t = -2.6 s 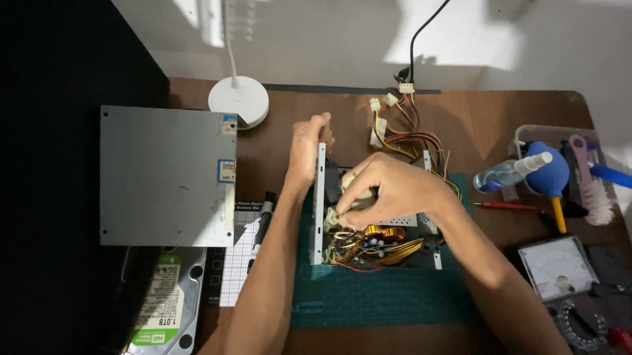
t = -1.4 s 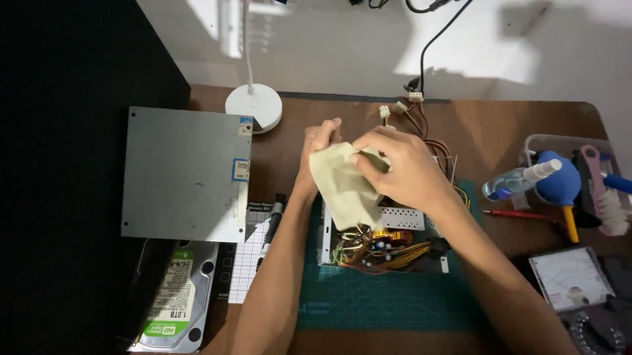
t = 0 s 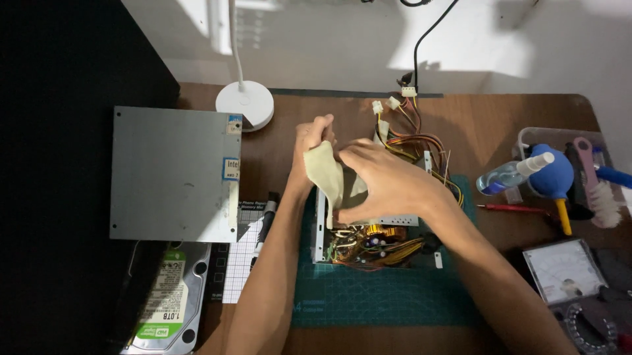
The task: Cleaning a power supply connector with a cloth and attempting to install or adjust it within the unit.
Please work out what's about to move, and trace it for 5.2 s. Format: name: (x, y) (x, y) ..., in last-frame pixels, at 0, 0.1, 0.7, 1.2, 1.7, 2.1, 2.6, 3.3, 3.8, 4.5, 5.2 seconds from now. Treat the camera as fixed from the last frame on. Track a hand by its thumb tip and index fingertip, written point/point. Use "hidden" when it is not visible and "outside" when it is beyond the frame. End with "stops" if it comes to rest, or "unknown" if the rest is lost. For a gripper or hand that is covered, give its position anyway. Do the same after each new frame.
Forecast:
pale yellow cleaning cloth: (331, 178) (331, 179) (334, 178) (331, 178) (330, 179) (335, 181) (335, 173) (341, 165) (349, 160) (330, 169) (338, 164)
right hand: (330, 227)/(338, 161) (331, 229)/(341, 161) (338, 216)/(347, 179) (338, 214)/(336, 166) (341, 221)/(328, 164) (341, 202)/(330, 169) (342, 188)/(337, 169) (342, 170)/(346, 174) (353, 177)/(335, 161) (333, 189)/(326, 163) (357, 161)/(339, 164)

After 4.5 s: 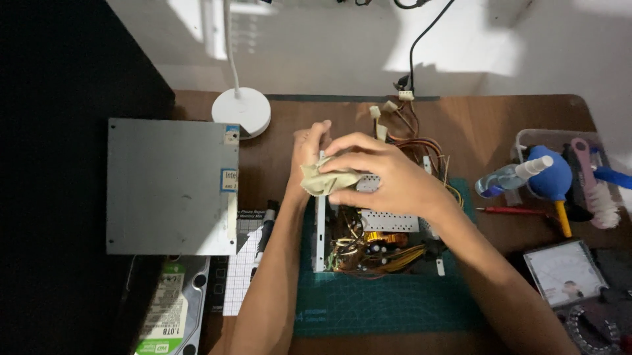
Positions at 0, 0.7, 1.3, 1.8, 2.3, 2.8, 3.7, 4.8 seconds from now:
pale yellow cleaning cloth: (329, 178) (337, 173) (336, 179) (347, 157) (341, 162) (341, 173) (359, 172) (336, 172)
right hand: (333, 198)/(324, 172) (356, 170)/(337, 173) (337, 189)/(332, 158) (357, 162)/(348, 144) (348, 170)/(330, 154) (346, 175)/(329, 169) (345, 176)/(360, 174) (354, 179)/(328, 153)

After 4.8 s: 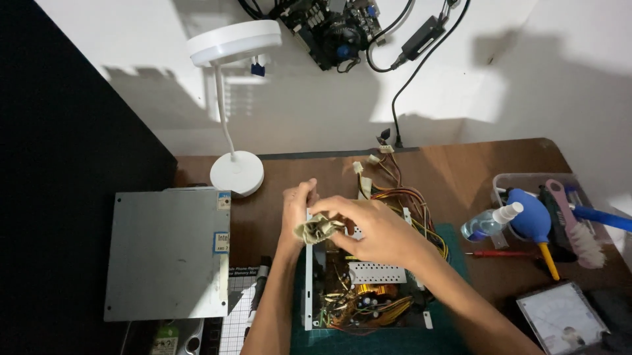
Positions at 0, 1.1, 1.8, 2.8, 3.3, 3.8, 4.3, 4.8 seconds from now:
pale yellow cleaning cloth: (319, 229) (320, 235) (309, 234) (311, 230) (310, 225) (327, 234) (328, 221) (333, 208)
right hand: (336, 235)/(310, 213) (321, 239)/(324, 223) (315, 249)/(308, 228) (324, 242)/(324, 237) (327, 228)/(318, 233) (331, 229)/(322, 237) (330, 233)/(318, 205) (337, 216)/(323, 201)

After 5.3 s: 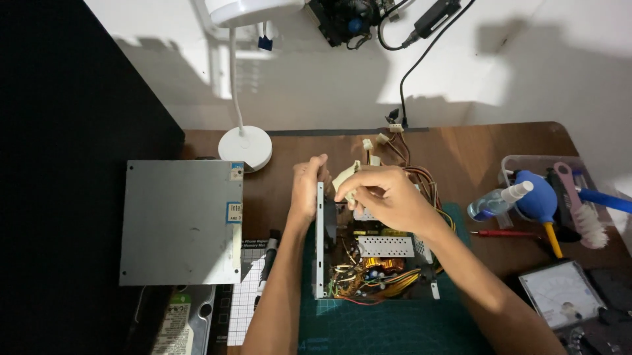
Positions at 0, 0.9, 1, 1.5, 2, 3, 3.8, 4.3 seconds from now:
pale yellow cleaning cloth: (346, 182) (344, 189) (344, 191) (335, 200) (330, 198) (333, 208) (338, 204) (334, 209)
right hand: (354, 188)/(334, 195) (353, 189)/(327, 185) (354, 193)/(326, 184) (345, 202)/(323, 197) (331, 201)/(333, 199) (333, 222)/(346, 216) (339, 198)/(345, 208) (342, 220)/(335, 222)

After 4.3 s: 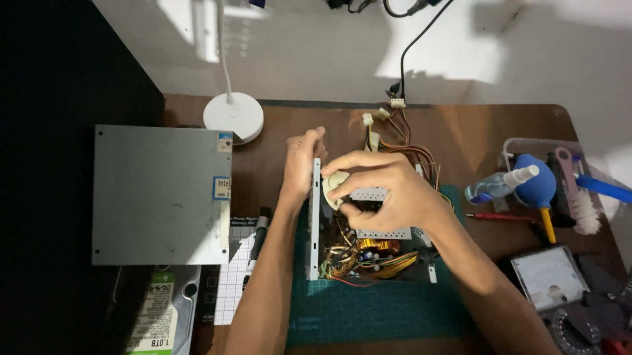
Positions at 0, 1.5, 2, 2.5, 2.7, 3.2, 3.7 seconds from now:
right hand: (342, 200)/(335, 203) (338, 184)/(333, 174) (332, 209)/(339, 190) (344, 174)/(333, 188) (344, 176)/(338, 185) (342, 188)/(322, 178) (340, 180)/(340, 183)

